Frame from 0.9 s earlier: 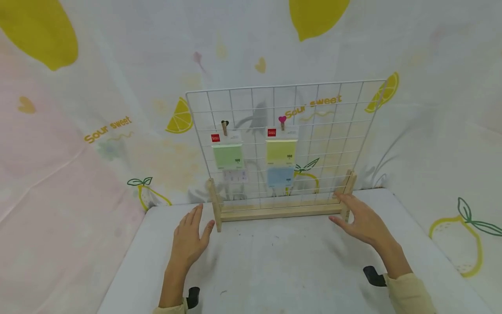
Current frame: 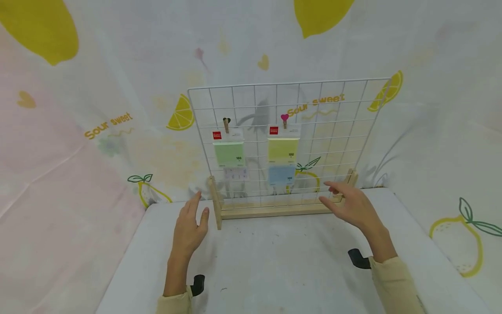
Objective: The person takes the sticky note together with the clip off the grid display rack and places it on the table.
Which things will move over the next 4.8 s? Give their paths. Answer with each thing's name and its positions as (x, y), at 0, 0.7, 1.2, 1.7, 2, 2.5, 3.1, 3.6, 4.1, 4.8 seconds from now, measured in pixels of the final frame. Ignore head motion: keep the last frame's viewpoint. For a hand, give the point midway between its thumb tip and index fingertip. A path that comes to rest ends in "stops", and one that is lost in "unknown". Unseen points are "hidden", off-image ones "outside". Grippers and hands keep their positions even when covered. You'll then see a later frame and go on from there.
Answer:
left hand: (198, 201) (203, 196) (204, 193) (204, 189) (205, 187) (207, 183) (208, 177) (209, 173) (208, 171) (207, 165)
right hand: (320, 193) (315, 187) (312, 181) (307, 175) (302, 170) (288, 161) (278, 156) (272, 151) (264, 148) (255, 142)

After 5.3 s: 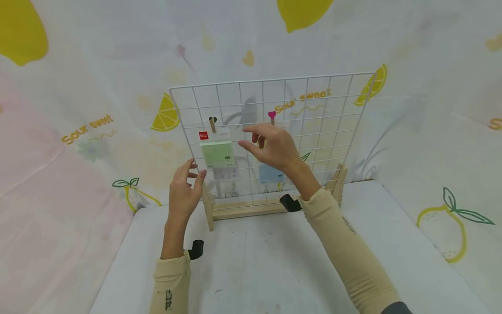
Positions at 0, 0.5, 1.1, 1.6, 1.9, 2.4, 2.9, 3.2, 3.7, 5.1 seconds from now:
left hand: (195, 166) (195, 164) (197, 162) (198, 160) (199, 159) (200, 157) (201, 157) (204, 156) stops
right hand: (237, 138) (229, 135) (224, 134) (218, 133) (214, 131) (208, 128) (207, 124) stops

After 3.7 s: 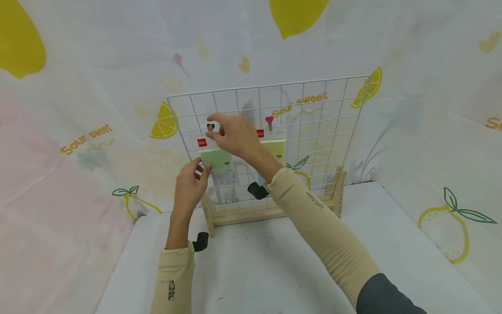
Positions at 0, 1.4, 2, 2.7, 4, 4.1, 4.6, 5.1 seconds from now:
green sticky note pack: (217, 157) (218, 157) (217, 160) (214, 159) (207, 164) (207, 165) (205, 169) (202, 174)
wooden clip with black heart: (211, 127) (210, 126) (210, 127) (212, 125) (217, 132) (218, 133) (227, 141) (235, 149)
left hand: (203, 162) (204, 164) (203, 165) (201, 164) (194, 172) (194, 173) (193, 176) (189, 182)
right hand: (202, 127) (201, 130) (200, 129) (202, 127) (207, 135) (209, 137) (219, 143) (227, 152)

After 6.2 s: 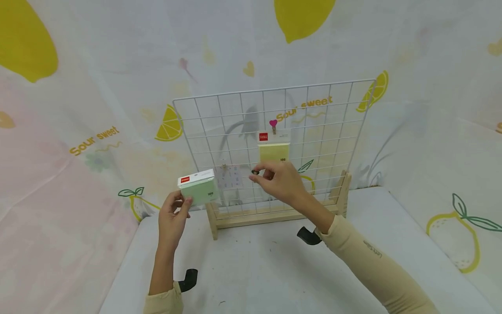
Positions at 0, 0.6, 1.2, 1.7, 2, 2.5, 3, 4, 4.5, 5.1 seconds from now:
green sticky note pack: (198, 188) (195, 194) (191, 202) (188, 211) (188, 215) (187, 219) (188, 226) (190, 236) (191, 240) (194, 245)
wooden clip with black heart: (256, 173) (261, 183) (273, 192) (287, 199) (292, 205) (300, 211) (309, 216) (324, 225) (334, 228) (344, 230)
left hand: (185, 196) (182, 202) (178, 211) (175, 219) (174, 223) (173, 228) (175, 233) (177, 240) (177, 244) (180, 246)
right hand: (247, 176) (254, 187) (265, 197) (279, 204) (285, 209) (293, 214) (302, 220) (318, 228) (328, 229) (337, 230)

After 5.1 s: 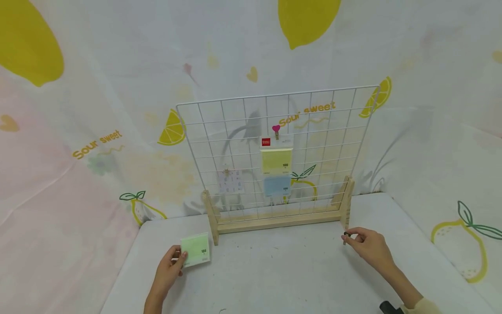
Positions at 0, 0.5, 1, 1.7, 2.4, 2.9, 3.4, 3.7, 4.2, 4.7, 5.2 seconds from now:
green sticky note pack: (195, 249) (198, 251) (199, 252) (201, 255) (200, 258) (197, 261) (197, 266) stops
wooden clip with black heart: (347, 236) (348, 238) (352, 240) (358, 242) (360, 246) stops
left hand: (181, 251) (184, 253) (184, 255) (183, 257) (183, 260) (179, 258) (180, 253) (183, 245) (190, 233) (195, 224) (199, 217)
right hand: (340, 236) (342, 238) (346, 239) (353, 243) (358, 244) (358, 242) (354, 229) (351, 221) (348, 212) (348, 207) (346, 199)

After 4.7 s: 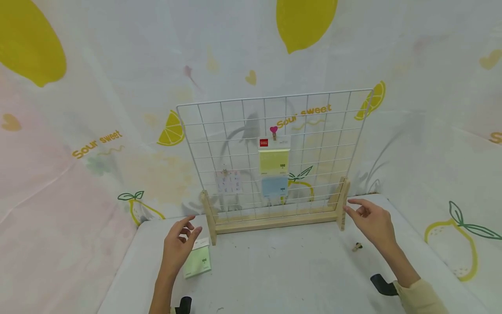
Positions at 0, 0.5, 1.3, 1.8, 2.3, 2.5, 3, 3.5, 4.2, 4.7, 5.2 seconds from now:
left hand: (193, 224) (197, 216) (201, 207) (206, 203) (211, 198) (213, 197) (219, 192) (221, 188) (233, 178) (238, 173) (242, 171)
right hand: (343, 207) (342, 199) (340, 190) (334, 182) (331, 175) (329, 171) (318, 164) (308, 155) (299, 147) (291, 144) (282, 140)

